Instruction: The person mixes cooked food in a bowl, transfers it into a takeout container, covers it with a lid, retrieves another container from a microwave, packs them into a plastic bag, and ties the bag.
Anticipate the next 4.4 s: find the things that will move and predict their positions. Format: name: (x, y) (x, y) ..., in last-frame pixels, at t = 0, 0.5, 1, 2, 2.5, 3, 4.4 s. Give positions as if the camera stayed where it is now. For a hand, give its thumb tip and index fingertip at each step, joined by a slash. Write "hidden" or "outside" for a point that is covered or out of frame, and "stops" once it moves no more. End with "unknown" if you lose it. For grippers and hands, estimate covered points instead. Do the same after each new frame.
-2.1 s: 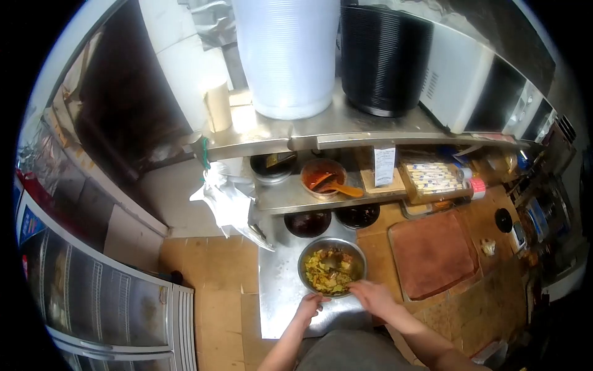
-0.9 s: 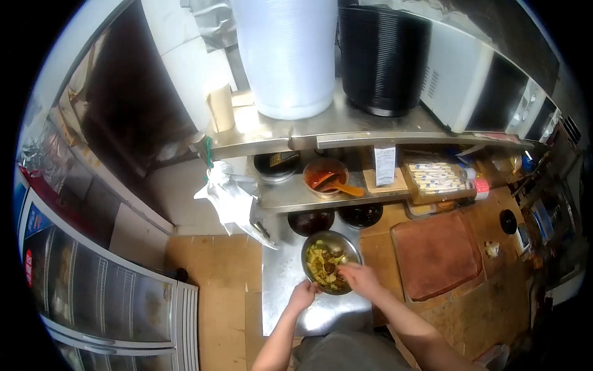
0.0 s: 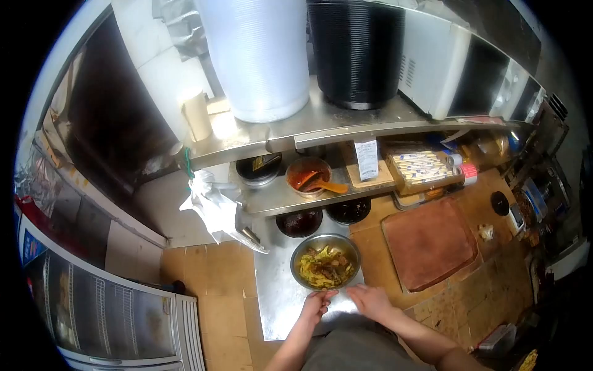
metal spoon: (335, 276) (343, 260) (333, 270) (329, 267) (336, 271) (333, 268) (325, 278)
left hand: (324, 290)/(330, 290) (319, 293)/(324, 293) (315, 298)/(319, 298) (320, 288)/(326, 288) (326, 285)/(330, 286) (326, 286)/(330, 287) (304, 282)/(309, 285)
right hand: (350, 298)/(348, 293) (360, 272)/(358, 267) (343, 274)/(340, 269) (342, 282)/(339, 276) (348, 286)/(349, 280) (348, 280)/(346, 275) (342, 280)/(336, 276)

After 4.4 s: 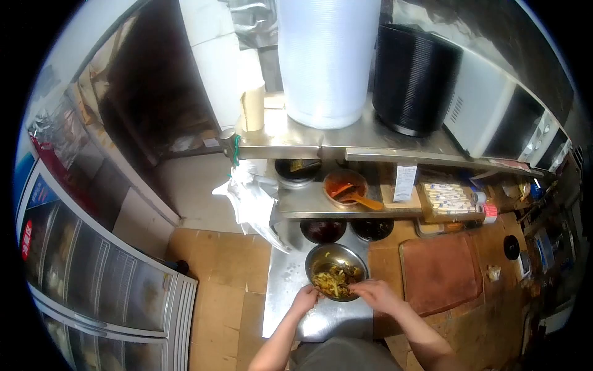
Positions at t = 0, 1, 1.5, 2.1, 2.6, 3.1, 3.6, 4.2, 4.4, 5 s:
metal spoon: (343, 287) (349, 288) (352, 278) (347, 284) (356, 284) (360, 288) (351, 288) (349, 279) (348, 276) (361, 282)
left hand: (318, 288)/(322, 291) (332, 298)/(336, 300) (323, 298)/(326, 303) (320, 297)/(323, 300) (325, 293)/(329, 298) (333, 299)/(336, 302) (333, 303)/(336, 307) (328, 298)/(328, 303) (326, 293)/(330, 298) (338, 296)/(342, 297)
right hand: (358, 291)/(353, 287) (355, 310)/(354, 308) (367, 290)/(365, 285) (356, 288)/(353, 285) (370, 292)/(366, 288) (369, 307)/(367, 301) (366, 292)/(365, 288) (356, 285)/(352, 280) (368, 287)/(364, 282) (366, 302)/(365, 296)

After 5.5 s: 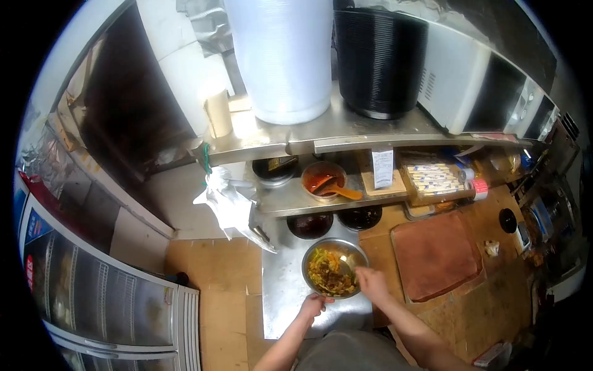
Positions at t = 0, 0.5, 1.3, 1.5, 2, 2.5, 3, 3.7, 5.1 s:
metal spoon: (349, 263) (344, 263) (355, 269) (348, 275) (349, 259) (335, 284) (350, 267) (352, 273) (354, 274)
left hand: (325, 297)/(330, 297) (318, 293)/(322, 296) (324, 290)/(329, 289) (329, 291)/(334, 292) (324, 296)/(329, 298) (316, 286)/(321, 290) (325, 290)/(329, 289) stops
right hand: (363, 271)/(361, 267) (356, 271)/(352, 268) (365, 285)/(364, 283) (352, 290)/(351, 285) (360, 266)/(357, 263) (351, 291)/(344, 287) (360, 277)/(356, 271) (365, 281)/(362, 274) (370, 282)/(366, 275)

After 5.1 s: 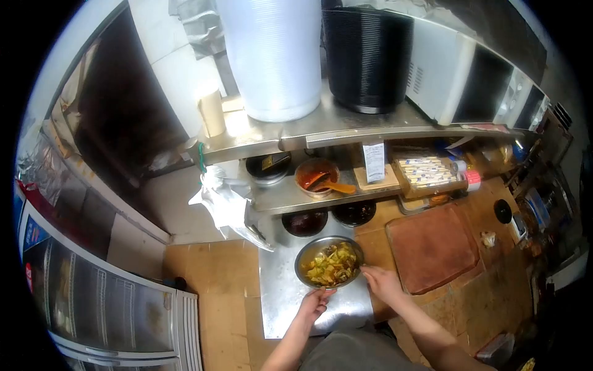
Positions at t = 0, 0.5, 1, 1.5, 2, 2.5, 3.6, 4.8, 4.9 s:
metal spoon: (351, 267) (338, 282) (347, 271) (332, 268) (341, 274) (343, 268) (333, 268) (336, 277) (344, 259)
left hand: (323, 289)/(329, 289) (326, 286)/(332, 287) (322, 295)/(326, 299) (314, 295)/(318, 300) (313, 286)/(317, 290) (315, 288)/(319, 291) (315, 290)/(318, 295) (324, 285)/(330, 286) (327, 287)/(332, 286)
right hand: (367, 275)/(363, 268) (347, 302)/(343, 297) (361, 275)/(357, 271) (345, 268)/(341, 264) (358, 277)/(352, 276) (353, 284)/(351, 280) (343, 268)/(339, 266) (348, 293)/(348, 288) (352, 274)/(351, 272)

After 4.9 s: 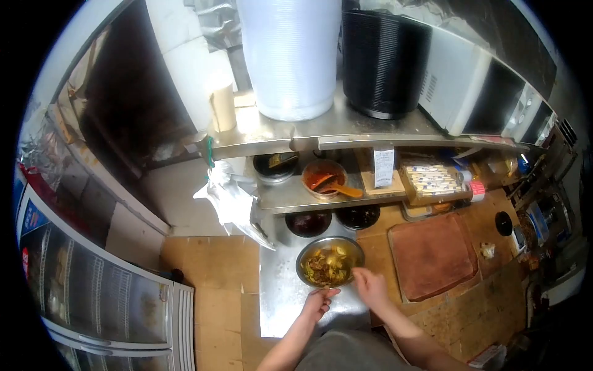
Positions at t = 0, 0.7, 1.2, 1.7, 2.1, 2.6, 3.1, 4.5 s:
metal spoon: (347, 262) (351, 266) (328, 285) (347, 275) (352, 266) (338, 273) (334, 272) (354, 280)
left hand: (327, 289)/(332, 288) (320, 296)/(324, 299) (319, 288)/(322, 291) (327, 287)/(333, 290) (328, 288)/(332, 291) (322, 294)/(326, 298) (317, 288)/(320, 292) (322, 296)/(326, 299)
right hand: (354, 278)/(353, 275) (363, 270)/(360, 267) (341, 293)/(336, 288) (358, 286)/(356, 282) (360, 280)/(358, 277) (349, 279)/(345, 276) (347, 275)/(343, 271) (365, 278)/(362, 275)

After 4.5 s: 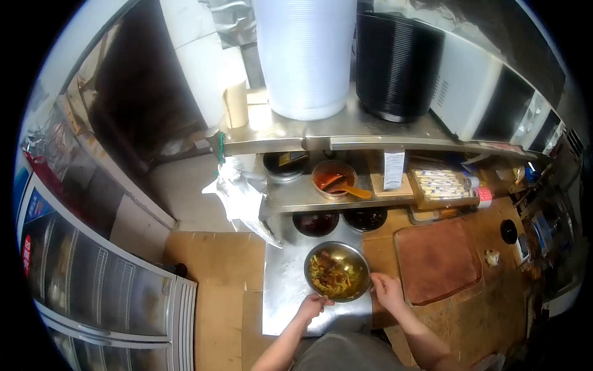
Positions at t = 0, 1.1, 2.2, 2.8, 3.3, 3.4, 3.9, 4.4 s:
metal spoon: (359, 281) (348, 285) (346, 284) (345, 272) (352, 283) (358, 269) (344, 285) (346, 269)
right hand: (370, 280)/(367, 277) (363, 298)/(359, 293) (355, 293)/(355, 288) (354, 274)/(350, 271) (370, 295)/(364, 289) (374, 284)/(370, 278) (349, 306)/(346, 301) (364, 280)/(360, 278)

